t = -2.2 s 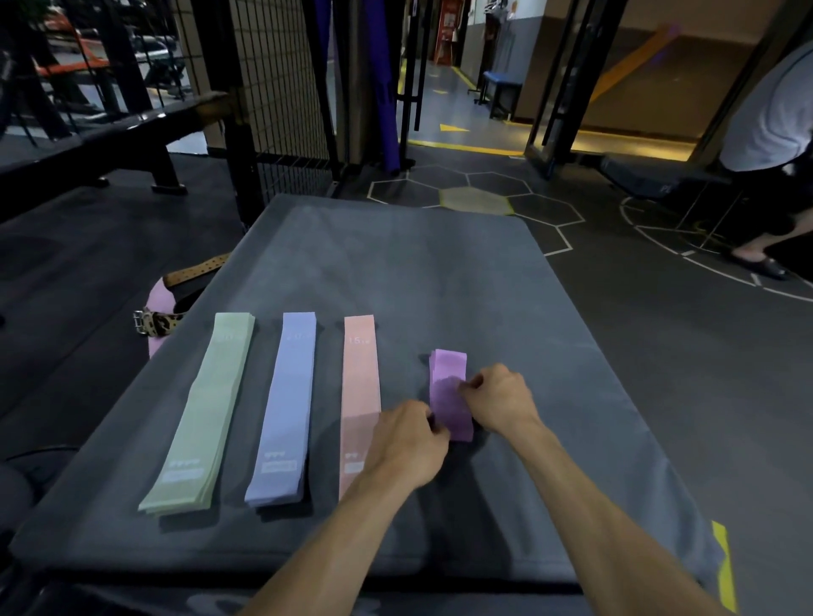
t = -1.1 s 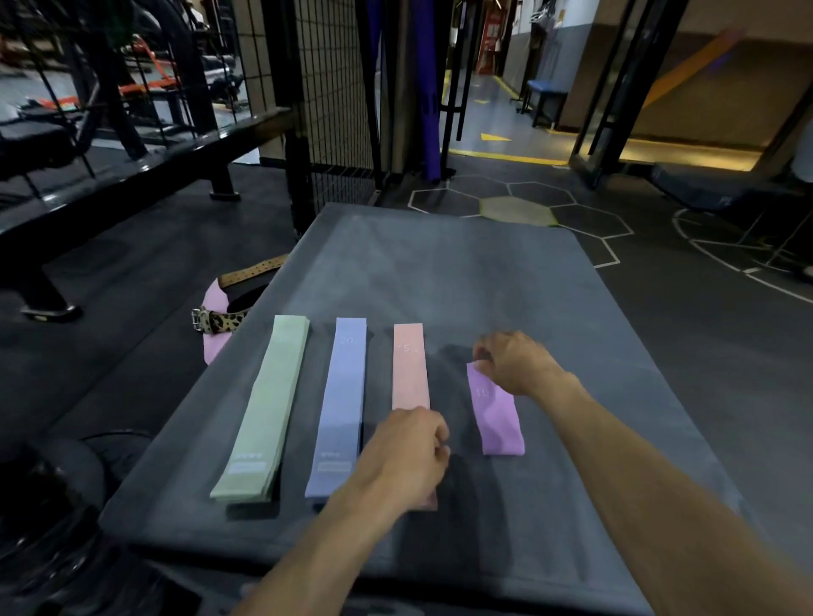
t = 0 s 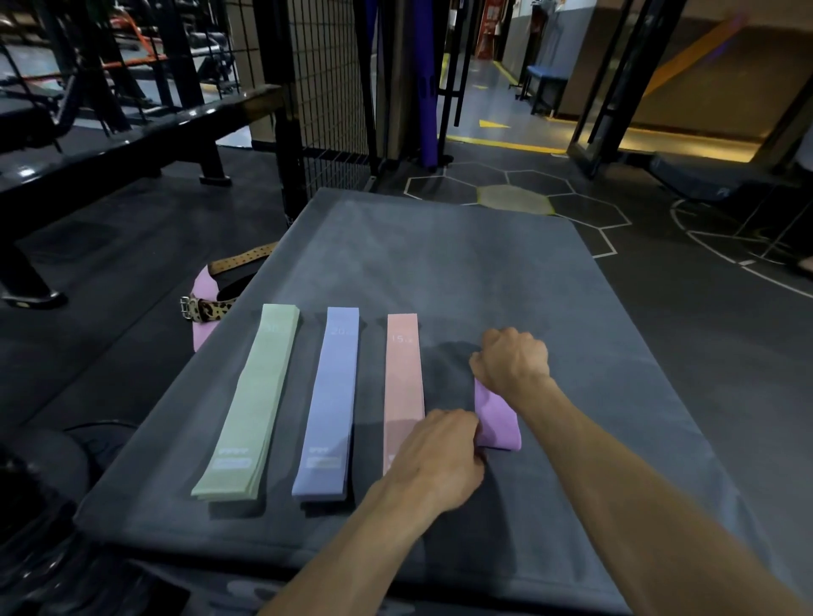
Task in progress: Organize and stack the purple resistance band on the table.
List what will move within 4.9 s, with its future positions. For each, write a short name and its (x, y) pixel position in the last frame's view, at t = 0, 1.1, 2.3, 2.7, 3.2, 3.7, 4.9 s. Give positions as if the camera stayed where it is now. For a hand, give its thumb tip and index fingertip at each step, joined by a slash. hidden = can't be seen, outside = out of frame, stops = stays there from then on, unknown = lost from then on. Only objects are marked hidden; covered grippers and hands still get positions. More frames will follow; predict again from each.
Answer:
pink resistance band: (404, 394) (405, 404) (403, 340) (400, 238) (389, 453) (401, 412) (408, 397)
left hand: (479, 442)/(476, 439) (395, 487)/(412, 476) (375, 443)/(388, 432) (367, 430)/(375, 425) (353, 477)/(373, 449) (399, 452)/(384, 455) (425, 438)/(389, 430)
right hand: (484, 347)/(495, 344) (421, 336)/(414, 329) (412, 235)/(415, 225) (408, 212)/(414, 201) (410, 447)/(413, 433) (397, 369)/(400, 349) (409, 366)/(418, 358)

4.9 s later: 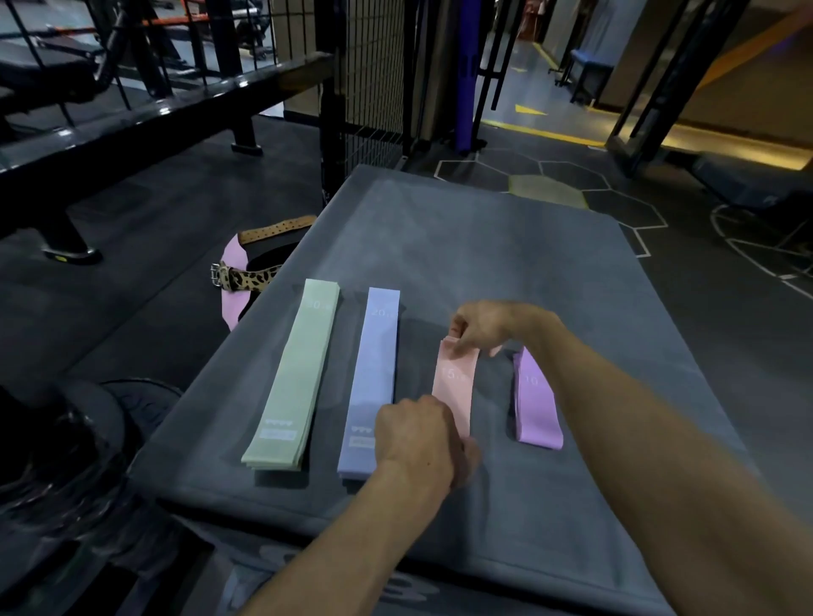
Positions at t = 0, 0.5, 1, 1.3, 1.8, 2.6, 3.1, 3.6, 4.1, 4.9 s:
pink resistance band: (455, 386) (476, 381) (476, 384) (449, 385) stops
blue resistance band: (373, 378) (373, 378) (373, 378) (373, 378) (351, 364) (322, 351) (267, 239) (244, 221) (287, 185) (256, 417)
left hand: (469, 429)/(431, 417) (489, 418)/(453, 406) (492, 411)/(448, 393) (391, 394)/(388, 393) (354, 420)/(372, 419) (358, 434)/(366, 425) (354, 382)/(376, 377) (344, 393)/(359, 397) (334, 375)/(358, 375) (344, 433)/(365, 392)
right hand: (451, 355)/(460, 348) (468, 351)/(470, 335) (468, 344)/(468, 334) (448, 316)/(440, 296) (389, 295)/(382, 296) (387, 287)/(383, 280) (396, 169)/(392, 165) (414, 149)/(406, 139) (412, 128)/(406, 120) (381, 380)/(376, 368)

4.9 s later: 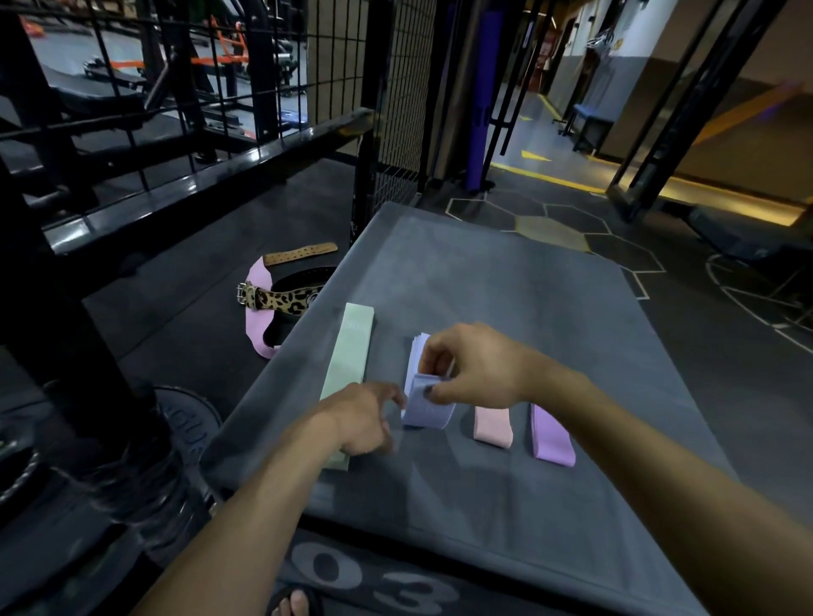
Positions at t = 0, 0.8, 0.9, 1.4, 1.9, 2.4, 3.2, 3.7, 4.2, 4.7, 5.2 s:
blue resistance band: (427, 387) (427, 361) (428, 362) (429, 361) (432, 365) (432, 368) (430, 371) (431, 371) (432, 368) (433, 370) (429, 375)
left hand: (389, 438)/(405, 405) (411, 385)/(400, 396) (410, 379)/(400, 390) (455, 390)/(405, 373) (447, 390)/(412, 372) (455, 400)/(411, 376) (434, 390)/(403, 381) (435, 389)/(404, 382) (433, 388)/(404, 388) (431, 389)/(404, 390) (421, 378)/(392, 380)
right hand: (431, 391)/(427, 380) (439, 331)/(437, 330) (438, 335)/(434, 334) (438, 338)/(428, 333) (414, 336)/(428, 334) (414, 338)/(426, 328) (436, 351)/(435, 342) (430, 361)/(435, 343) (439, 343)/(442, 333) (436, 351)/(438, 334) (428, 346)/(430, 327)

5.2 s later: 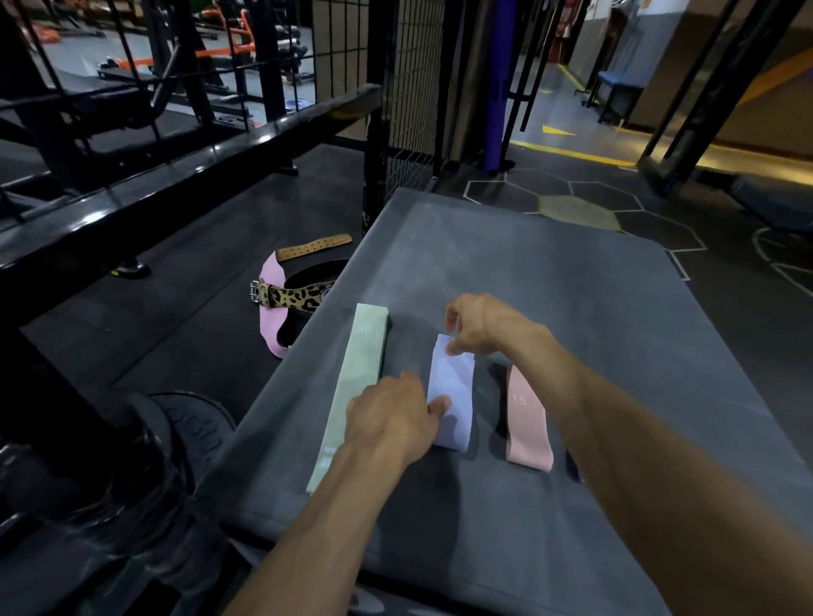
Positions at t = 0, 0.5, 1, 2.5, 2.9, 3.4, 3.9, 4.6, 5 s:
green resistance band: (353, 387) (353, 387) (351, 387) (278, 355) (315, 338) (325, 343) (325, 340) (337, 338) (335, 336)
left hand: (441, 392)/(408, 394) (350, 383)/(353, 375) (335, 389)/(348, 381) (380, 426)/(348, 357) (388, 373)/(346, 354) (392, 379)/(351, 353) (378, 380)/(350, 371) (381, 387)/(345, 370) (374, 375)/(339, 362)
right hand: (448, 351)/(450, 329) (377, 311)/(380, 291) (373, 313)/(377, 316) (331, 331)/(334, 320) (339, 314)/(343, 308) (351, 315)/(355, 304) (357, 305)/(360, 297) (374, 292)/(379, 283) (361, 289)/(372, 290)

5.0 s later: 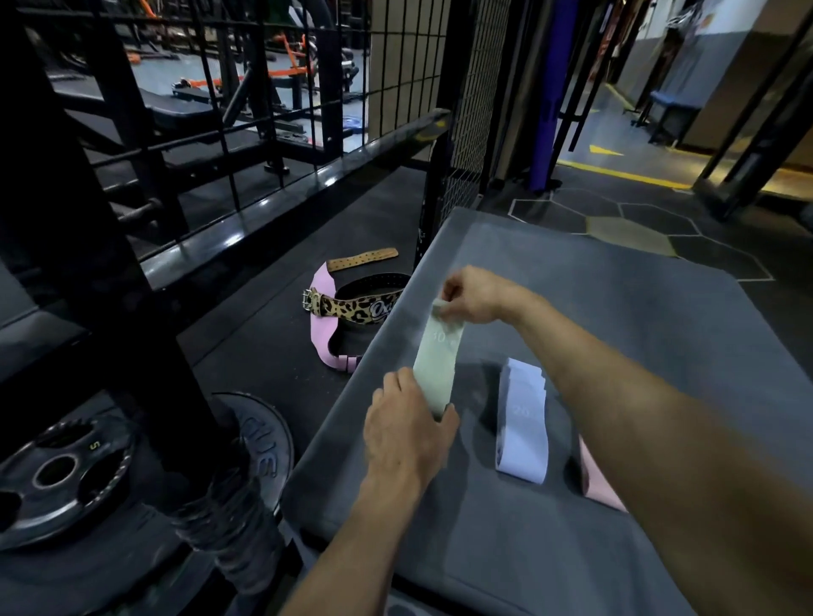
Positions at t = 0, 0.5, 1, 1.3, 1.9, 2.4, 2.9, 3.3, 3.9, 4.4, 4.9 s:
green resistance band: (437, 361) (436, 366) (432, 384) (433, 384) (435, 383) (439, 383) (438, 380) (441, 376) (438, 371) (439, 374) (435, 384)
left hand: (452, 398)/(417, 381) (456, 400)/(415, 369) (452, 423)/(413, 402) (458, 415)/(414, 395) (453, 419)/(417, 367) (457, 421)/(426, 385) (443, 416)/(423, 394) (461, 408)/(430, 364) (458, 395)/(431, 404) (462, 407)/(436, 372) (429, 392)/(437, 388)
right hand: (438, 310)/(448, 312) (434, 320)/(439, 319) (428, 337)/(433, 344) (434, 346)/(435, 340) (438, 349)/(434, 341) (445, 352)/(442, 347) (448, 349)/(441, 353) (442, 348)/(441, 329) (445, 351)/(453, 340) (450, 344)/(453, 337) (446, 350)/(447, 339)

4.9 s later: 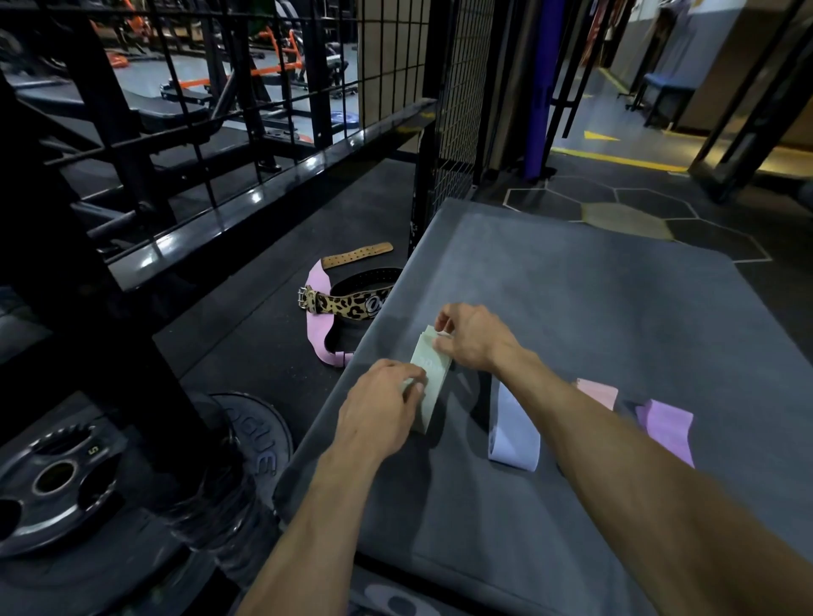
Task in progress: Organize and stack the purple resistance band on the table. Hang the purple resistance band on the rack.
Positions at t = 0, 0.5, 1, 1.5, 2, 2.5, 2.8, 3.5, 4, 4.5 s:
purple resistance band: (668, 429) (668, 429) (668, 429) (668, 429) (668, 429) (668, 429) (675, 461) (672, 461) (672, 459) (689, 457)
left hand: (420, 384)/(428, 380) (417, 383)/(425, 380) (414, 380)/(420, 368) (428, 382)/(429, 366) (616, 445)/(623, 437) (680, 506)/(667, 511) (673, 509)/(660, 513) (679, 518)/(666, 513) (687, 515)/(674, 511) (696, 510)/(689, 509)
right hand: (437, 342)/(438, 331) (437, 339)/(441, 325) (440, 341)/(445, 326) (472, 343)/(475, 332) (734, 462)/(731, 472) (724, 518)/(730, 535) (707, 519)/(718, 536) (693, 516)/(720, 546) (702, 504)/(705, 526) (735, 484)/(735, 498)

